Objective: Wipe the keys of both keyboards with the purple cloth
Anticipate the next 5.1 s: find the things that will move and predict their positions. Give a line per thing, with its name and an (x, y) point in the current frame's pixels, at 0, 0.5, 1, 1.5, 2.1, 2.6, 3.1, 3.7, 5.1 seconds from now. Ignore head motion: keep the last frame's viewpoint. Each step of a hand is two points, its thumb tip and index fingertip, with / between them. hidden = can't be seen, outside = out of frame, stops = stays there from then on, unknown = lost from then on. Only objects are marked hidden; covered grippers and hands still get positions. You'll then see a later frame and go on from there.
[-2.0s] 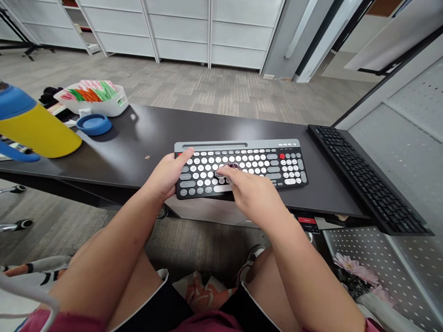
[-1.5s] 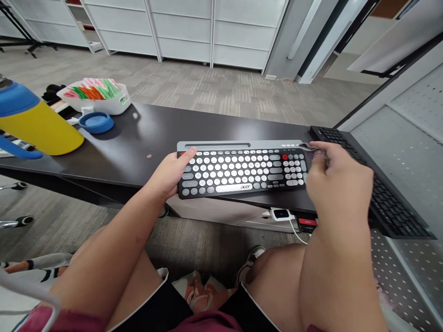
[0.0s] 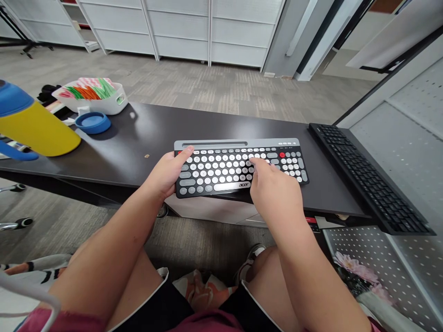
purple striped cloth: (256, 163) (256, 162) (243, 161) (246, 165) (246, 167) (235, 167) (235, 169) (234, 172) (233, 175)
right hand: (263, 173)/(253, 163) (261, 170)/(255, 160) (254, 173)/(245, 161) (250, 178)/(237, 166) (248, 179)/(234, 169) (238, 180)/(226, 169) (238, 184)/(226, 174) (244, 184)/(230, 174) (238, 191)/(224, 182)

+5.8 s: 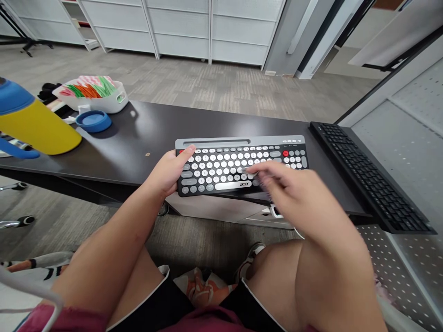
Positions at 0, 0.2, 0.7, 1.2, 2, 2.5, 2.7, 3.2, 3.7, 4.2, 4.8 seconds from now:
purple striped cloth: (262, 179) (301, 162) (256, 167) (246, 179) (245, 189) (290, 166) (297, 163) (257, 158) (308, 154) (266, 157) (253, 162)
right hand: (266, 177)/(251, 173) (307, 156)/(297, 151) (264, 174)/(255, 167) (258, 191)/(247, 186) (259, 192)/(245, 189) (305, 160)/(294, 155) (309, 157)/(300, 151) (262, 168)/(253, 157) (316, 148)/(306, 143) (262, 166)/(254, 158) (252, 174)/(242, 163)

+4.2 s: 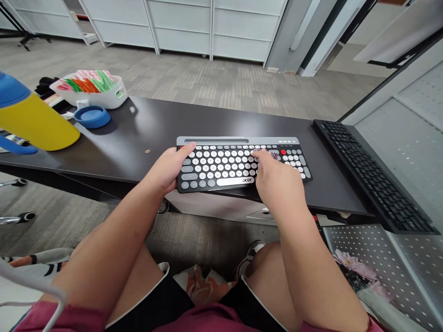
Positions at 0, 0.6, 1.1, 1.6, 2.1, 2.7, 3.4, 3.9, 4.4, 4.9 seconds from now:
purple striped cloth: (269, 155) (255, 160) (255, 160) (249, 160) stops
right hand: (264, 164)/(255, 155) (253, 171)/(243, 161) (252, 172)/(241, 161) (247, 172)/(237, 163) (246, 174)/(234, 163) (243, 174)/(233, 163) stops

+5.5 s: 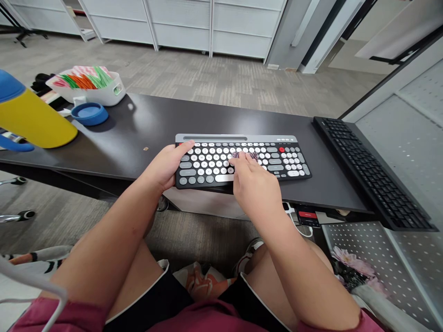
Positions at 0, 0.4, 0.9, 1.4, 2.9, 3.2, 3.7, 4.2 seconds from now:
purple striped cloth: (245, 157) (245, 156) (245, 156) (245, 156) (228, 162) (212, 172) (297, 145) (286, 143)
right hand: (240, 171)/(232, 162) (240, 172)/(232, 162) (239, 172)/(231, 163) (239, 172)/(231, 162) (227, 178)/(214, 170) (221, 182)/(202, 179) (307, 136)/(305, 130) (291, 149)/(286, 139)

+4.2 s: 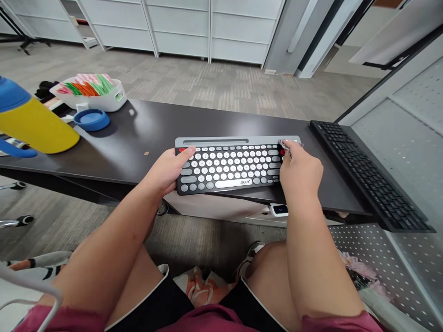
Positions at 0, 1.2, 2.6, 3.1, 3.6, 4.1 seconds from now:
purple striped cloth: (284, 147) (187, 178) (274, 148) (236, 170) (312, 149) (241, 152)
left hand: (197, 147)/(201, 154) (174, 134)/(194, 146) (189, 140)/(198, 153) stops
right hand: (290, 153)/(284, 143) (194, 186)/(177, 186) (277, 159)/(270, 144) (248, 164)/(234, 151) (321, 152)/(317, 141) (243, 169)/(229, 148)

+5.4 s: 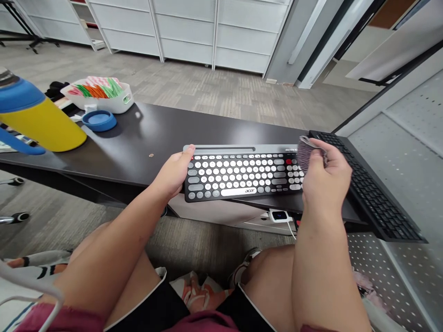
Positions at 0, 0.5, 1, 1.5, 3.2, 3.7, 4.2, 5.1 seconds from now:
purple striped cloth: (308, 154) (263, 154) (221, 169) (202, 191) hidden hidden (311, 163) (338, 161)
left hand: (196, 144)/(205, 157) (197, 144)/(204, 158) (198, 145)/(205, 157) (197, 146)/(205, 157) (196, 150)/(205, 163) (195, 151)/(203, 166) (197, 147)/(205, 161) (197, 146)/(206, 159)
right hand: (313, 152)/(306, 141) (264, 163)/(254, 152) (225, 184)/(207, 174) (213, 202)/(192, 198) unknown

